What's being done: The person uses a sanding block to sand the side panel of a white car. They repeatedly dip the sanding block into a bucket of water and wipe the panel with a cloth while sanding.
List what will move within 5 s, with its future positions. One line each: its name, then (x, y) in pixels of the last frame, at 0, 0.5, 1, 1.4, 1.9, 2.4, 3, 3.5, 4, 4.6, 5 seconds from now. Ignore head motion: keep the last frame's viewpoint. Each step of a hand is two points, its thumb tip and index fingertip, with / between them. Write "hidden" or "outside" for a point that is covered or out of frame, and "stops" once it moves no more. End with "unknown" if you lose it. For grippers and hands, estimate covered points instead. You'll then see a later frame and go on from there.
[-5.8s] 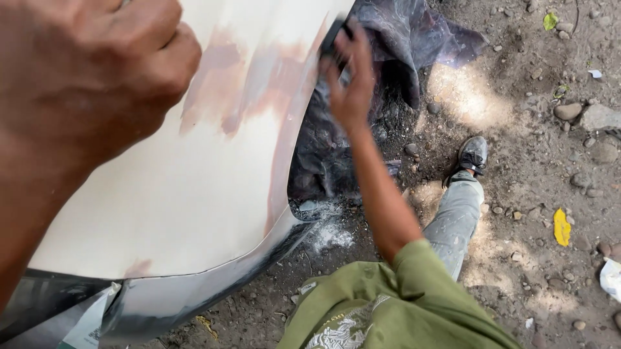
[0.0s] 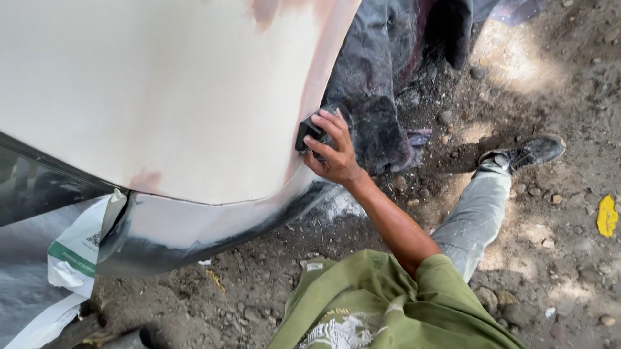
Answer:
black sanding block: (310, 135) (346, 55) (339, 95) (312, 112) (319, 106) (340, 58) (307, 136) (327, 75) (307, 131) (309, 101) (320, 86)
crumpled gray cloth: hidden hidden hidden (228, 139) (236, 157) (237, 157) (232, 160) (235, 157) (231, 159) (216, 154) (217, 159)
right hand: (305, 135)/(308, 125) (332, 80)/(337, 63) (336, 95)/(343, 82) (306, 111)/(314, 100) (308, 116)/(317, 103) (311, 91)/(324, 80) (297, 139)/(306, 129) (302, 107)/(314, 95) (292, 132)/(305, 125) (304, 121)/(312, 113) (303, 106)/(310, 100)

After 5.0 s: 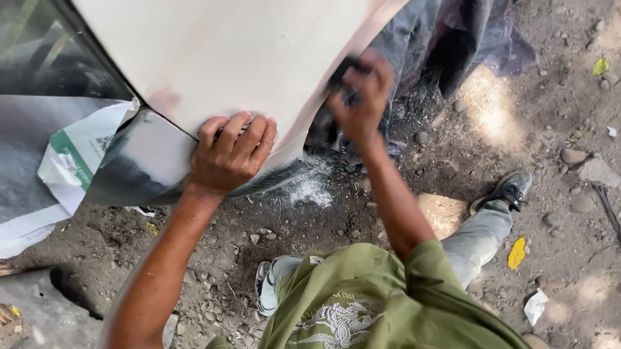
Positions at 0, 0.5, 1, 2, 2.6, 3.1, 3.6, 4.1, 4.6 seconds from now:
black sanding block: (347, 74) (362, 52) (302, 123) (379, 43) (306, 132) (354, 50) (326, 97) (311, 134) (340, 82)
crumpled gray cloth: (240, 128) (239, 123) (225, 131) (231, 130) (238, 95) (245, 64) (233, 89) (234, 121) (227, 111)
left hand: (264, 128)/(268, 122) (263, 126)/(266, 121) (255, 133)/(256, 127) (259, 125)/(260, 120) (250, 115)/(248, 115) (292, 79)/(274, 96) (287, 86)/(267, 106) (251, 109)/(252, 106) (248, 102)/(250, 102)
right hand: (327, 92)/(336, 86) (332, 80)/(348, 73) (302, 122)/(308, 117) (351, 65)/(364, 58) (297, 129)/(305, 122) (333, 77)/(344, 65) (322, 89)/(334, 82) (305, 127)/(311, 124) (310, 106)/(321, 103)

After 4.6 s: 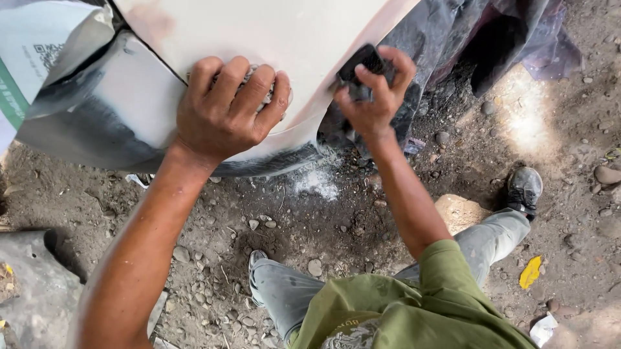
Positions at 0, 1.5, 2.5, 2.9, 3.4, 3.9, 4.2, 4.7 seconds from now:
black sanding block: (362, 69) (311, 129) (320, 117) (318, 126) (360, 75) (330, 112) (351, 79) (315, 136)
crumpled gray cloth: (244, 84) (246, 86) (215, 74) (239, 66) (240, 72) (234, 112) (230, 115) (229, 120)
left hand: (268, 78)/(270, 77) (264, 78)/(269, 74) (282, 72)/(267, 82) (306, 80)/(272, 104) (311, 76)/(282, 98) (250, 107)/(243, 96) (247, 112)/(248, 99) (246, 112)/(248, 102)
right hand: (326, 92)/(339, 90) (306, 128)/(318, 126) (308, 119)/(324, 116) (308, 128)/(319, 130) (336, 90)/(349, 92) (321, 104)/(335, 104) (323, 98)/(335, 97) (305, 136)/(311, 135)

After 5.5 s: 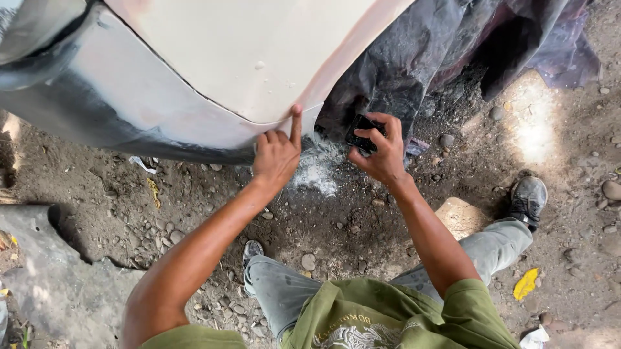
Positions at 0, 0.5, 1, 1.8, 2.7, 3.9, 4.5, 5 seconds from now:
black sanding block: (363, 132) (358, 118) (365, 63) (411, 46) (347, 105) (368, 82) (367, 64) (371, 69)
crumpled gray cloth: hidden hidden hidden (288, 51) outside (317, 5) hidden hidden
left hand: (292, 139)/(295, 107) (294, 139)/(312, 104) (289, 143)/(308, 109) (314, 52)/(326, 38) (357, 12)/(323, 35) (360, 13)/(346, 19) (307, 111)/(320, 77) (300, 139)/(324, 100)
right hand: (357, 147)/(360, 135) (350, 125)/(357, 114) (345, 76)/(354, 74) (366, 73)/(380, 65) (341, 108)/(350, 107) (345, 93)/(359, 91) (356, 62)/(371, 58) (361, 66)/(375, 61)

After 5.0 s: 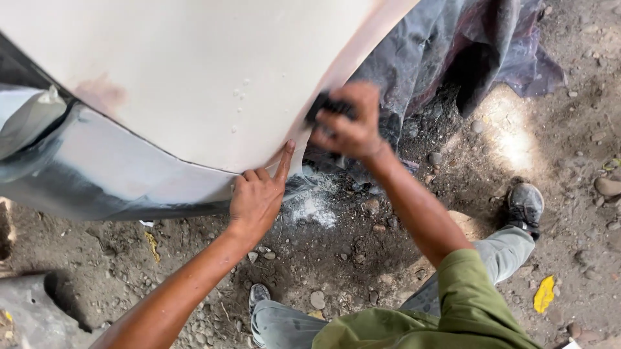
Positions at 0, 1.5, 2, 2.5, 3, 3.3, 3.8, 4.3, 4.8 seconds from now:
black sanding block: (328, 110) (392, 216) (388, 217) (390, 222) (401, 220) (405, 224) (404, 215) (415, 218) (412, 216)
crumpled gray cloth: hidden (391, 181) (387, 182) (389, 188) (403, 186) (407, 189) (405, 181) (418, 185) (415, 184)
left hand: (270, 183)/(286, 143) (280, 136)/(304, 111) (277, 169)/(293, 139) (278, 179)/(295, 156) (292, 181)/(306, 156) (302, 163)/(321, 141) (344, 146)/(357, 123) (369, 135)/(373, 111) (374, 125)/(376, 97)
right hand: (318, 107)/(330, 102) (397, 218)/(392, 163) (394, 220)/(389, 165) (395, 223)/(391, 172) (407, 221)/(405, 169) (410, 225)/(410, 175) (410, 216)/(410, 170) (420, 214)/(426, 175) (417, 216)/(423, 176)

